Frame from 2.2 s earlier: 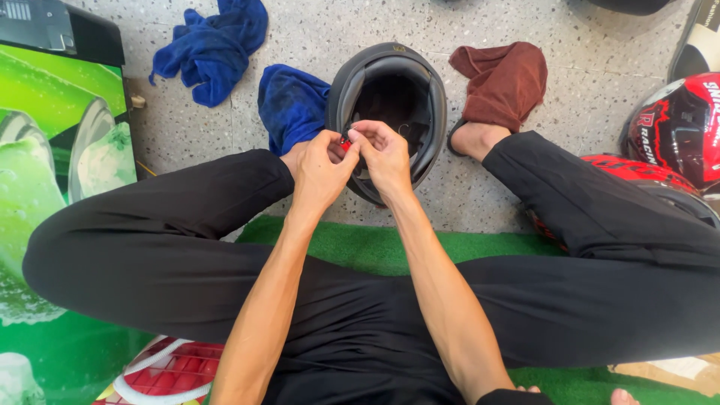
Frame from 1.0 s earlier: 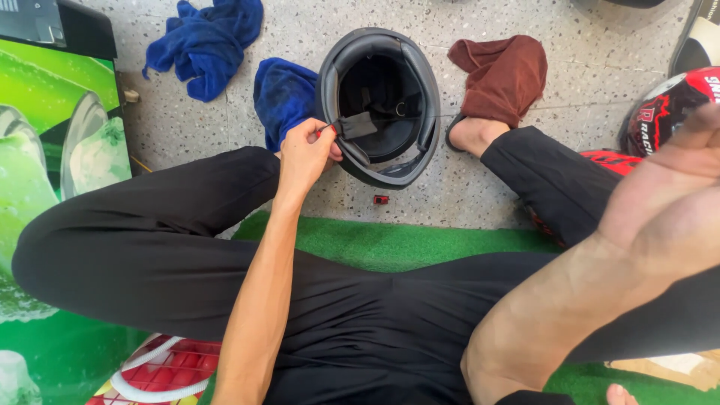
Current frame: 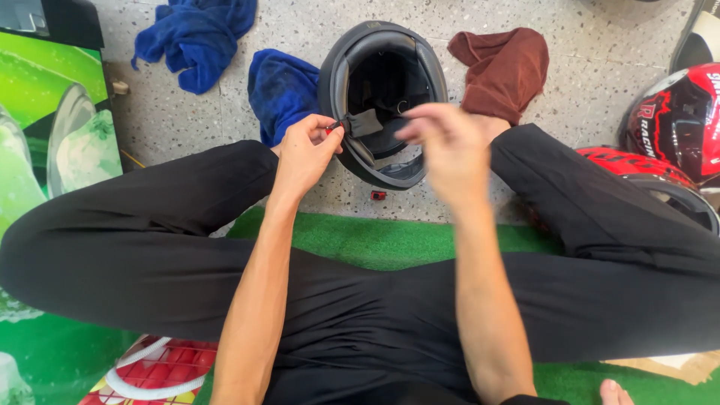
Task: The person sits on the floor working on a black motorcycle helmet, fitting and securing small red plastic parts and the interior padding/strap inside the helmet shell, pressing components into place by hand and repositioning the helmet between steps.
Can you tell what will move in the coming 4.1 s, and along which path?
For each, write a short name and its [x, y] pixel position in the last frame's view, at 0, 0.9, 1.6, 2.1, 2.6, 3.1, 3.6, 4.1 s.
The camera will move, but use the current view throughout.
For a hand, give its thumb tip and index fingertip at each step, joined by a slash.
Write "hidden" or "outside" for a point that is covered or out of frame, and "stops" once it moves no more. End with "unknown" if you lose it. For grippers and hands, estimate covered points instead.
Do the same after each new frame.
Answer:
chin strap with red buckle: [333, 129] [334, 134] [359, 140] [361, 148] [361, 152] [361, 150] [363, 149] hidden
left hand: [341, 131]/[339, 129] [342, 135]/[338, 131] [356, 152]/[347, 133] [343, 143]/[335, 136] [345, 142]/[343, 142] [347, 139]/[347, 140] [348, 139]/[347, 139] [357, 141]/[359, 141]
right hand: [419, 120]/[411, 113] [355, 133]/[359, 133] [367, 132]/[365, 130] [366, 139]/[365, 136] [364, 143]/[364, 140] [366, 142]/[365, 139] [366, 142]/[365, 137] [358, 146]/[358, 137]

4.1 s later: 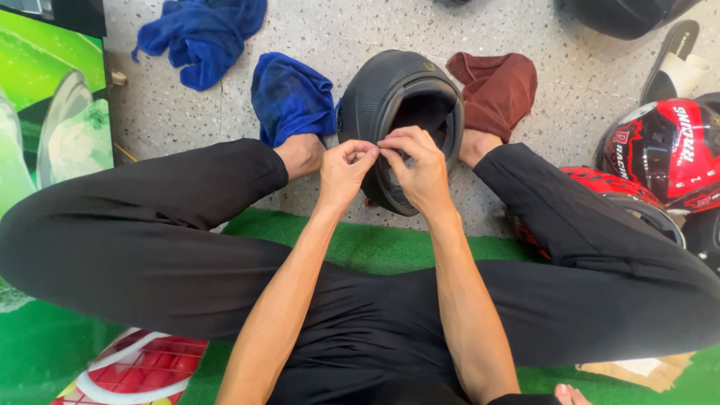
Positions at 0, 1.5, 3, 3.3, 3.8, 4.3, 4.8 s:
black motorcycle helmet: [399, 126] [401, 136] [411, 144] [413, 141] [559, 269] [410, 148] [411, 143]
chin strap with red buckle: hidden [396, 165] [409, 158] [414, 154] [410, 163] [407, 171] [409, 161]
sewing needle with thread: hidden hidden hidden hidden outside [582, 58] [452, 53]
left hand: [375, 150]/[376, 150] [382, 158]/[381, 160] [399, 168]/[400, 148] [403, 163]/[410, 140] [703, 185]/[709, 157] [563, 67]/[529, 90] [432, 54]/[415, 67]
right hand: [381, 154]/[383, 145] [587, 393]/[565, 351] outside outside outside [399, 181]/[409, 160] [412, 164]/[407, 163]

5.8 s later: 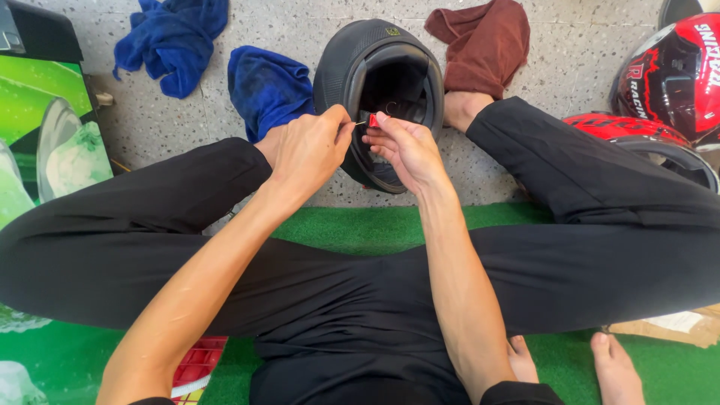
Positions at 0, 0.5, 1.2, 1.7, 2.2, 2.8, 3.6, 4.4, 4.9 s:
chin strap with red buckle: [374, 120] [372, 119] [371, 120] [370, 120] [364, 144] [360, 145] [351, 144] [343, 124] [332, 103]
sewing needle with thread: [360, 123] [360, 121] [358, 125] [358, 128] [358, 132] [359, 133] [360, 142] [415, 109] hidden
left hand: [351, 126]/[342, 128] [350, 124]/[341, 126] [350, 125]/[337, 130] [354, 126]/[343, 128] [350, 131]/[350, 132] [353, 130]/[357, 132] [346, 132]/[349, 129] [354, 136]/[356, 112] [347, 117]/[348, 97]
right hand: [384, 115]/[372, 122] [382, 114]/[370, 122] [378, 115]/[367, 120] [364, 127]/[367, 115] [357, 149]/[370, 139] [355, 151]/[365, 142] [365, 136]/[363, 132] [425, 110]/[427, 108] [701, 124]/[679, 122]

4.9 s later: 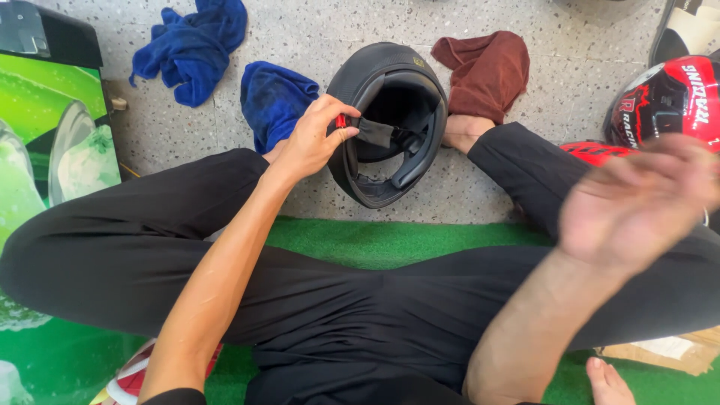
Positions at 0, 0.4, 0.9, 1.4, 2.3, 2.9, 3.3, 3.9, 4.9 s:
black motorcycle helmet: [388, 124] [389, 122] [386, 118] [383, 118] [379, 116] [376, 124] stops
chin strap with red buckle: [342, 120] [347, 117] [345, 109] [350, 107] [358, 99] [370, 101] [382, 98] [378, 120] [381, 120]
left hand: [356, 134]/[357, 115] [358, 131]/[362, 116] [353, 117]/[349, 102] [358, 115]/[354, 103] [364, 101]/[359, 99] [384, 117]/[371, 101] [393, 118]/[378, 102] [395, 119]/[371, 107] [392, 120]/[369, 100]
right hand: [680, 158]/[661, 155] [696, 158]/[687, 153] [482, 117]/[477, 109] [382, 126]/[382, 122] [380, 120]/[380, 121] [377, 122]/[375, 119] [382, 119]/[380, 117] [381, 124]/[379, 115] [381, 128]/[380, 124]

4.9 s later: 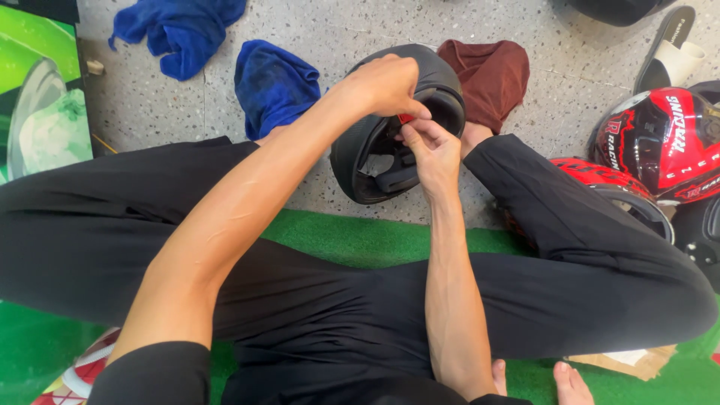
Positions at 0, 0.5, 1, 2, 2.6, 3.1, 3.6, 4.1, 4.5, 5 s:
black motorcycle helmet: [398, 123] [401, 119] [405, 119] [407, 127] [405, 131] [383, 137] [379, 144] [374, 144] [381, 144] [383, 145]
chin strap with red buckle: [405, 118] [405, 109] [405, 112] [401, 126] [394, 144] [364, 154] [356, 165] [351, 159] [355, 159] [363, 160]
sewing needle with thread: hidden hidden hidden [142, 266] [147, 370] outside outside outside hidden hidden
left hand: [417, 120]/[394, 97] [384, 125]/[387, 103] [394, 127]/[387, 116] [83, 287]/[84, 279] [132, 378]/[105, 374] outside outside outside outside [95, 321]/[104, 322]
right hand: [405, 127]/[404, 123] [407, 119]/[404, 116] [406, 121]/[403, 119] [403, 131]/[397, 135] [391, 157]/[395, 153] [364, 165]/[364, 165] [358, 173]/[363, 163] [336, 165]/[353, 163] [361, 160]/[361, 160] [372, 154]/[370, 156]

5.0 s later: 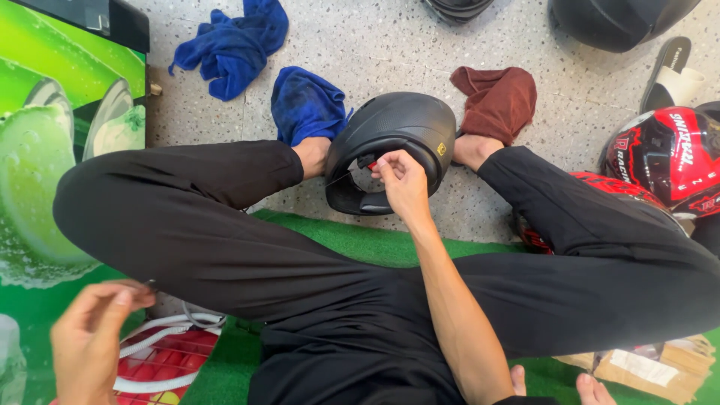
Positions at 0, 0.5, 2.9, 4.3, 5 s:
black motorcycle helmet: [390, 152] [393, 153] [407, 149] stops
chin strap with red buckle: [372, 165] [372, 164] [378, 155] [388, 153] [394, 153]
left hand: [124, 292]/[131, 294] [412, 327]/[421, 297] outside [383, 186]/[383, 161] [371, 188]/[367, 168]
right hand: [381, 160]/[379, 162] [382, 160]/[379, 161] [389, 151]/[385, 154] [399, 151]/[395, 153] [410, 151]/[406, 151]

